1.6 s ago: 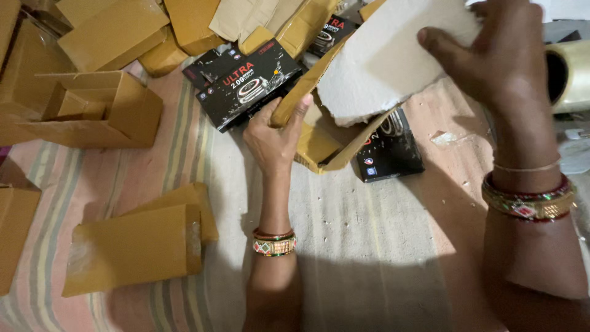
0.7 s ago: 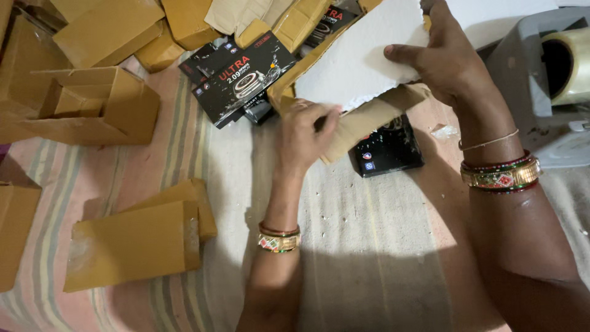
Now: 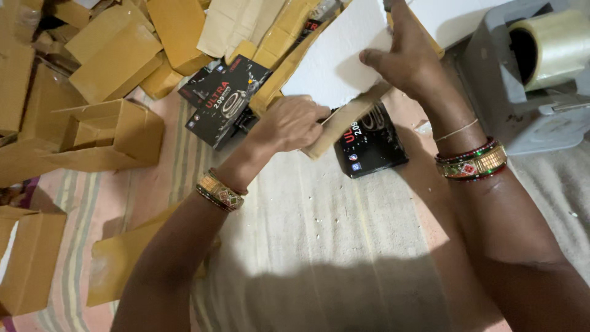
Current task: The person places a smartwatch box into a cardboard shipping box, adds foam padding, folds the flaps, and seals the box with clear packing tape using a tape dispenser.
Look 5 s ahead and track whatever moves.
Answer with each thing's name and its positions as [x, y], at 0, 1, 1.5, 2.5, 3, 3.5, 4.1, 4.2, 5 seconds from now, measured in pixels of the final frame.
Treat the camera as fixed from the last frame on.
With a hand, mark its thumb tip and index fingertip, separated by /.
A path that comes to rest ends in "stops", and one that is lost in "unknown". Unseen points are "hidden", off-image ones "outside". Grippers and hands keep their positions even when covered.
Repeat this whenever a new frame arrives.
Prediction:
open brown cardboard shipping box: [327, 97] [316, 98] [328, 121] [317, 125] [318, 129] [342, 122] [348, 125] [348, 122] [345, 129]
white foam sheet with jagged edges: [339, 57] [340, 71] [337, 82] [325, 89] [316, 101] [344, 91] [337, 97] [332, 96] [348, 107]
left hand: [312, 121]/[315, 120] [293, 118]/[264, 80] [344, 63]/[315, 48] [316, 51]/[311, 36] [294, 85]/[290, 81] [320, 70]/[310, 50] [325, 67]/[320, 54] [314, 63]/[316, 66] [317, 51]/[316, 43]
right hand: [363, 56]/outside [369, 44]/[368, 29] [365, 41]/[357, 58] [352, 93]/[358, 52] [352, 90]/[349, 74] [392, 63]/[389, 79] [367, 86]/[360, 66] [347, 107]/[324, 53] [365, 77]/[357, 49]

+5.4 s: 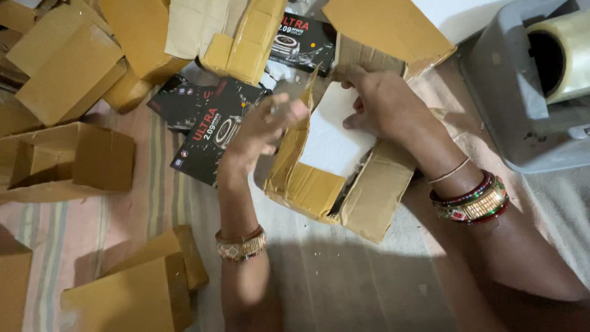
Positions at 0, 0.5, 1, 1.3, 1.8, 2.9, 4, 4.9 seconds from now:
open brown cardboard shipping box: [339, 155] [294, 120] [255, 115] [337, 119] [343, 140] [340, 133] [330, 122] [320, 127]
white foam sheet with jagged edges: [334, 131] [304, 101] [262, 96] [342, 106] [323, 133] hidden hidden hidden
black ULTRA smartwatch box: [376, 165] [376, 165] [378, 121] [492, 49] [351, 87] [360, 91] [335, 109] [331, 111]
left hand: [300, 110]/[286, 101] [261, 132]/[235, 77] [223, 134]/[186, 85] [303, 128]/[283, 85] [305, 119]/[293, 92] [327, 164]/[318, 156] [276, 118]/[277, 110] [274, 100]/[286, 103]
right hand: [348, 127]/[339, 75] [437, 47]/[446, 33] [362, 102]/[376, 69] [429, 39]/outside [375, 52]/[398, 21] [391, 60]/[406, 24] [371, 112]/[369, 65] [373, 117]/[362, 85]

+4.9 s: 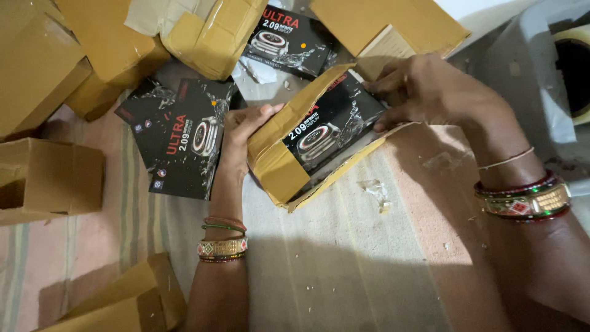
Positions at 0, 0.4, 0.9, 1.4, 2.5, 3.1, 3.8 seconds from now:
open brown cardboard shipping box: [318, 138] [324, 138] [330, 127] [317, 127] [311, 125] [336, 122] [321, 109]
black ULTRA smartwatch box: [332, 127] [332, 129] [339, 118] [324, 119] [324, 125] [333, 122] [296, 111]
left hand: [267, 109]/[280, 110] [265, 108]/[276, 109] [251, 155]/[254, 138] [259, 121]/[249, 94] [298, 181]/[290, 109] [314, 129]/[292, 96] [375, 144]/[369, 101]
right hand: [377, 130]/[366, 93] [380, 135]/[378, 107] [389, 124]/[379, 99] [380, 142]/[381, 108] [380, 150]/[374, 115] [408, 89]/[440, 49] [399, 94]/[415, 48]

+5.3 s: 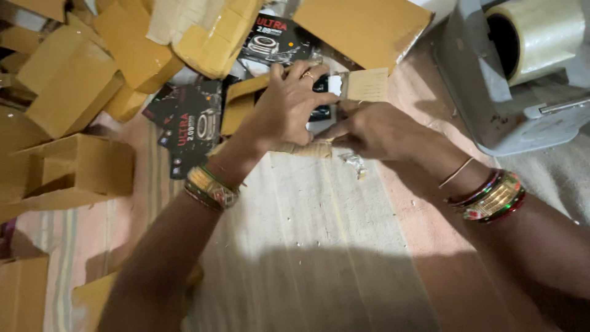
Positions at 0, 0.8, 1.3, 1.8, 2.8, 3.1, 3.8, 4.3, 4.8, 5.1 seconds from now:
open brown cardboard shipping box: [295, 113] [288, 136] [286, 134] [283, 134] [284, 135] [279, 136] [318, 117] [315, 113] [314, 116] [318, 111]
white foam sheet with jagged edges: [335, 86] [320, 129] [319, 129] [320, 129] [322, 133] [316, 102] [348, 129] hidden hidden hidden
black ULTRA smartwatch box: [318, 101] [288, 136] [290, 131] [286, 135] [299, 124] [282, 125] [330, 112] [329, 109] [328, 120] [331, 112]
left hand: [319, 124]/[335, 97] [310, 148]/[325, 109] [308, 146]/[322, 116] [317, 144]/[321, 123] [321, 133]/[320, 113] [218, 136]/[205, 142] [290, 146]/[262, 137] [287, 150]/[252, 104] [286, 155]/[252, 103] [287, 142]/[260, 96]
right hand: [340, 147]/[330, 141] [343, 138]/[330, 118] [345, 145]/[335, 137] [342, 145]/[334, 139] [343, 135]/[340, 129] [338, 131]/[343, 127] [382, 110]/[383, 115] [369, 77]/[365, 69] [362, 92]/[368, 71] [359, 86]/[374, 62]

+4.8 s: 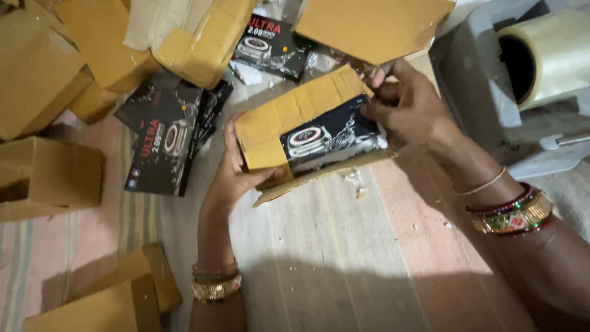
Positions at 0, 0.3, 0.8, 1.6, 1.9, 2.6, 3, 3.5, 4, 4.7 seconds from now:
open brown cardboard shipping box: [313, 129] [321, 123] [318, 123] [323, 114] [317, 119] [316, 114] [316, 111] [313, 114] [307, 116] [290, 201]
black ULTRA smartwatch box: [329, 136] [333, 126] [330, 117] [336, 115] stops
rectangular white foam sheet: hidden hidden hidden outside outside outside outside outside outside [344, 49]
left hand: [280, 169]/[244, 108] [281, 155]/[254, 101] [287, 112]/[267, 89] [292, 115]/[269, 84] [294, 117]/[270, 85] [294, 113]/[268, 82] [296, 113]/[271, 82] [297, 112]/[269, 81] [292, 114]/[267, 80] [270, 90]/[273, 83]
right hand: [367, 108]/[375, 84] [364, 100]/[382, 75] [368, 106]/[391, 82] outside outside outside outside outside outside outside

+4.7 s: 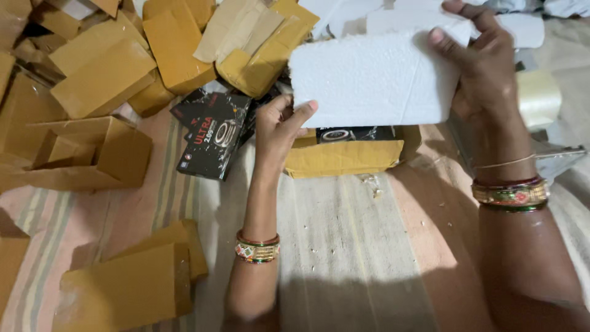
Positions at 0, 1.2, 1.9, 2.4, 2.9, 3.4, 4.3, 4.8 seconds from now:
rectangular white foam sheet: [373, 78] [379, 90] [368, 82] [360, 90] [362, 92] [388, 75] [417, 106] [365, 117]
left hand: [313, 102]/[313, 100] [324, 106]/[313, 109] [257, 95]/[254, 93] [286, 94]/[287, 101] [290, 98]/[285, 102] [243, 97]/[240, 98] [330, 170]/[326, 124] [308, 156]/[312, 118]
right hand: [430, 31]/[444, 4] [416, 73]/[435, 47] [418, 67]/[432, 51] [409, 70]/[419, 56] [395, 76]/[417, 48] [442, 62]/[456, 45] [443, 84]/[461, 52] [390, 99]/[409, 63]

